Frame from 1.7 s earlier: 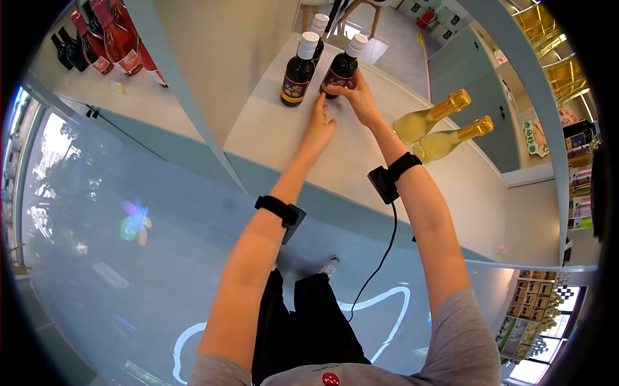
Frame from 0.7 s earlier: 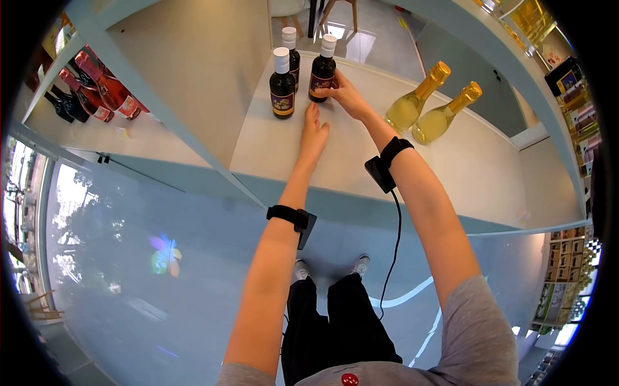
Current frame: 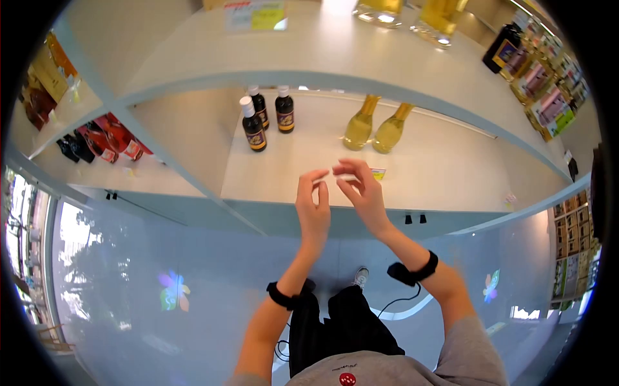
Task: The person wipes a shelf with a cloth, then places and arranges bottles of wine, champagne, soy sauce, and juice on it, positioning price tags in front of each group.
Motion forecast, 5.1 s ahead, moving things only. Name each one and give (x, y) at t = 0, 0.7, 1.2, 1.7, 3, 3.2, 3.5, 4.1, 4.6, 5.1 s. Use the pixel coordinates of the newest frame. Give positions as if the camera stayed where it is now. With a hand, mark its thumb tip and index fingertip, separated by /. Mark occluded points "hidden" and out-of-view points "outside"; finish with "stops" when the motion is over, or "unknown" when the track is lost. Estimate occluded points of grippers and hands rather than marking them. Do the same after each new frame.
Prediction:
dark bottle with white cap: (504, 46) (504, 46) (506, 44) (490, 35) (343, 212) (322, 192) (304, 154) (286, 130) stops
left hand: (323, 184)/(325, 172) (573, 102)/(564, 96) (532, 37)/(510, 21) (513, 24)/(496, 9) (368, 205)/(358, 185) (334, 186)/(324, 168) (301, 157)/(280, 135) (262, 154)/(243, 147) (265, 142)/(244, 136) (265, 142)/(246, 137)
right hand: (340, 181)/(342, 162) (558, 126)/(557, 114) (559, 130)/(562, 121) (558, 137)/(560, 130) (351, 247)/(349, 203) (316, 219)/(320, 192) (298, 179)/(304, 156) (278, 151)/(285, 133) stops

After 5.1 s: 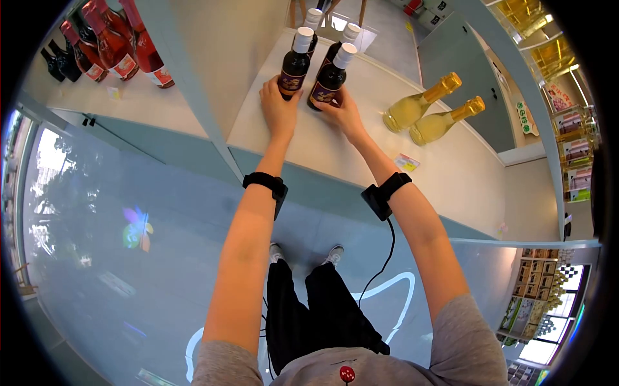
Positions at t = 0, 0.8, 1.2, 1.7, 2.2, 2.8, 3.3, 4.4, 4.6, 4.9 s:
price tag: hidden hidden (503, 233) (503, 233) (504, 232) (496, 229) (406, 210) (292, 123) stops
left hand: (302, 90)/(280, 76) (378, 213)/(381, 206) (456, 237)/(458, 235) (500, 240)/(499, 238) (499, 230)/(498, 226) (495, 228)/(493, 226) (398, 218)/(393, 208) (275, 133)/(276, 118) (274, 132)/(275, 119) (271, 133)/(271, 118)
right hand: (316, 104)/(326, 83) (408, 251)/(412, 242) (472, 269)/(470, 266) (505, 255)/(503, 253) (509, 241)/(508, 239) (500, 237)/(497, 234) (418, 215)/(416, 214) (310, 134)/(312, 134) (311, 133)/(312, 131) (313, 136)/(320, 127)

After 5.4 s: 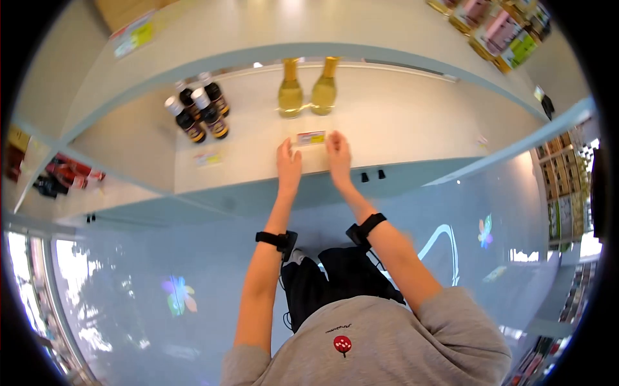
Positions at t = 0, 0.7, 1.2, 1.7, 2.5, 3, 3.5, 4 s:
left hand: (297, 153)/(290, 140) (357, 154)/(362, 146) (457, 156)/(460, 154) (480, 137)/(484, 135) (482, 137)/(483, 129) (546, 112)/(545, 101) unknown
right hand: (330, 140)/(335, 133) (435, 148)/(435, 146) (491, 160)/(489, 159) (487, 138)/(484, 135) (508, 134)/(505, 126) (549, 100)/(545, 92) (549, 102)/(544, 93) (518, 66)/(516, 49)

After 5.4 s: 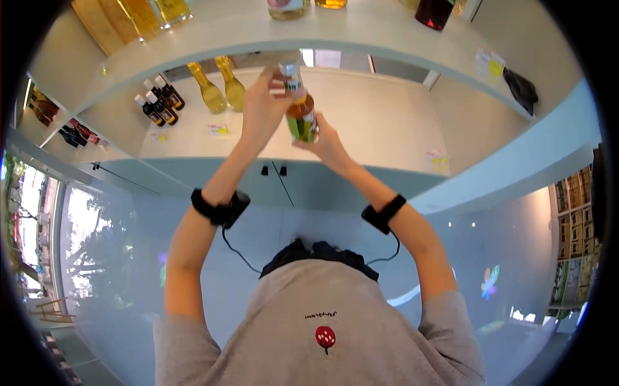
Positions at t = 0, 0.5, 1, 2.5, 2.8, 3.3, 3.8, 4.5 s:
green-label glass bottle: (300, 111) (321, 95) (323, 95) (319, 89) (319, 88) (320, 91) (315, 90) (315, 90)
left hand: (303, 92)/(290, 77) (331, 81)/(318, 68) (330, 82)/(320, 70) (323, 76)/(316, 66) (323, 74)/(316, 64) (304, 73)/(297, 65) (282, 112)/(282, 109) outside
right hand: (294, 144)/(305, 115) (310, 122)/(325, 102) (312, 121)/(328, 102) (309, 112)/(323, 97) (308, 110)/(323, 95) (314, 112)/(331, 95) (310, 123)/(314, 108) outside

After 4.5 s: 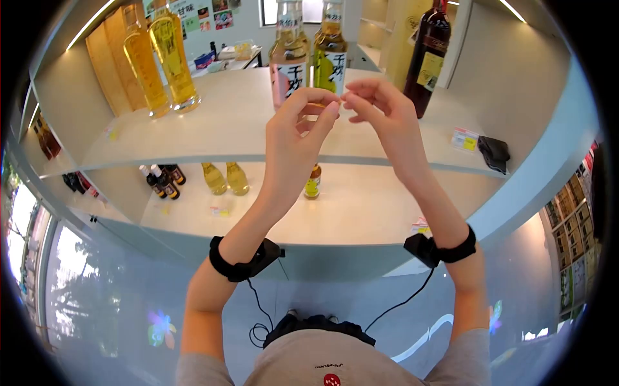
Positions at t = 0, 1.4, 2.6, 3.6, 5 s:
green-label glass bottle: (330, 56) (366, 62) (352, 204) (339, 177) (337, 179)
left hand: (334, 107)/(334, 99) (355, 142)/(355, 135) (351, 229)/(338, 211) (343, 204)/(328, 190) (338, 207)/(325, 193)
right hand: (351, 97)/(350, 89) outside/(373, 0) (353, 197)/(361, 186) (338, 164)/(341, 159) (337, 165)/(338, 159)

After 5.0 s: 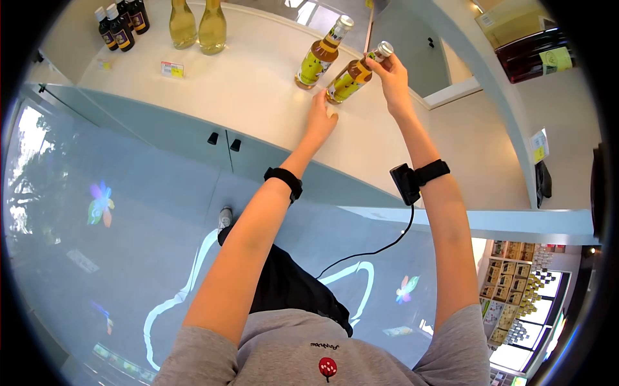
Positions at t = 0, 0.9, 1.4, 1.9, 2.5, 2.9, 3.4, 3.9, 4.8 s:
green-label glass bottle: (354, 77) (369, 74) stops
green-label glass bottle: hidden hidden hidden hidden hidden hidden (510, 283) (261, 133) (333, 79)

